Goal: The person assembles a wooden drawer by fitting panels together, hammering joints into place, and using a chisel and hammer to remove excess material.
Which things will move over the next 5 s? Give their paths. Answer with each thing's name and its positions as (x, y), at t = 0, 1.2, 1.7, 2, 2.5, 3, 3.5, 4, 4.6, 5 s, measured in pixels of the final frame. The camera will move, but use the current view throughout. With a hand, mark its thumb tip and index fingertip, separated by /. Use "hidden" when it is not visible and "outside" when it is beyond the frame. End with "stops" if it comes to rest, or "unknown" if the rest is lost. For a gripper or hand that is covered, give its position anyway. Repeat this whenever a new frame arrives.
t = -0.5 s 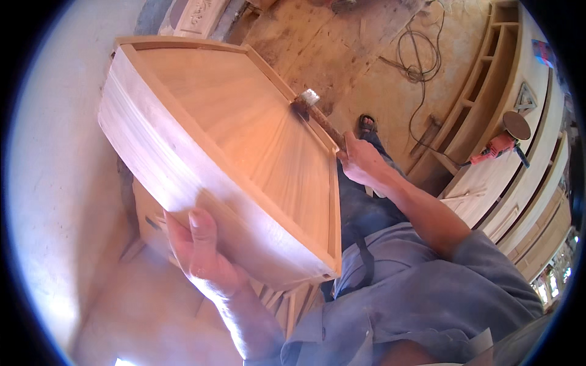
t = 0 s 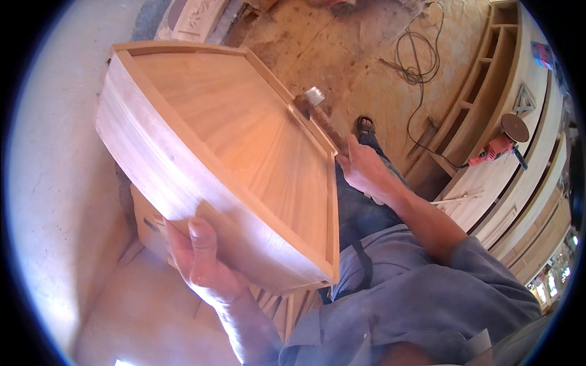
wooden-handled hammer: (330, 130) (328, 137) (325, 135) (326, 139) (326, 140) (326, 144) (319, 77) (322, 77) stops
left hand: (186, 218)/(181, 187) (186, 220)/(179, 189) (184, 223)/(181, 191) (182, 223)/(181, 190) (180, 220)/(178, 189) (181, 223)/(178, 192) (175, 222)/(176, 191) (184, 219)/(183, 188) (181, 221)/(178, 187) (187, 216)/(177, 186)
right hand: (341, 157)/(350, 150) (341, 159)/(349, 153) (336, 158)/(344, 151) (338, 162)/(346, 154) (339, 163)/(346, 156) (339, 166)/(346, 160) (325, 88)/(323, 71) (324, 140)/(302, 123) (340, 146)/(321, 126) (334, 98)/(334, 89)

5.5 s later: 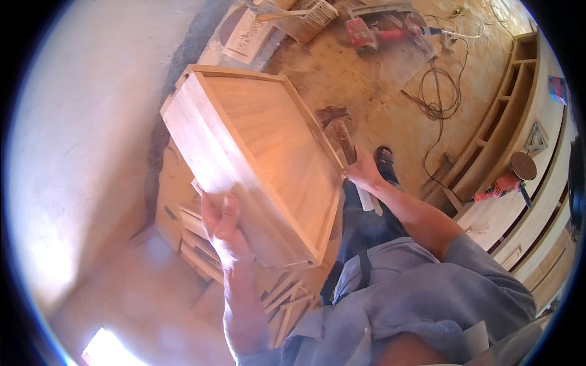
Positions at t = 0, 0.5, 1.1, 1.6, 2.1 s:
wooden drawer: (256, 165) (253, 171) (277, 164) (394, 292) (440, 288)
wooden-handled hammer: (349, 151) (350, 105) (350, 105) hidden hidden
left hand: (229, 194)/(220, 176) (232, 196)/(225, 179) (232, 190)/(237, 160) (378, 345)/(393, 321) outside
right hand: (347, 168)/(351, 156) (309, 129)/(314, 118) (340, 201)/(353, 177) (385, 267)/(416, 270) (397, 299)/(399, 297)

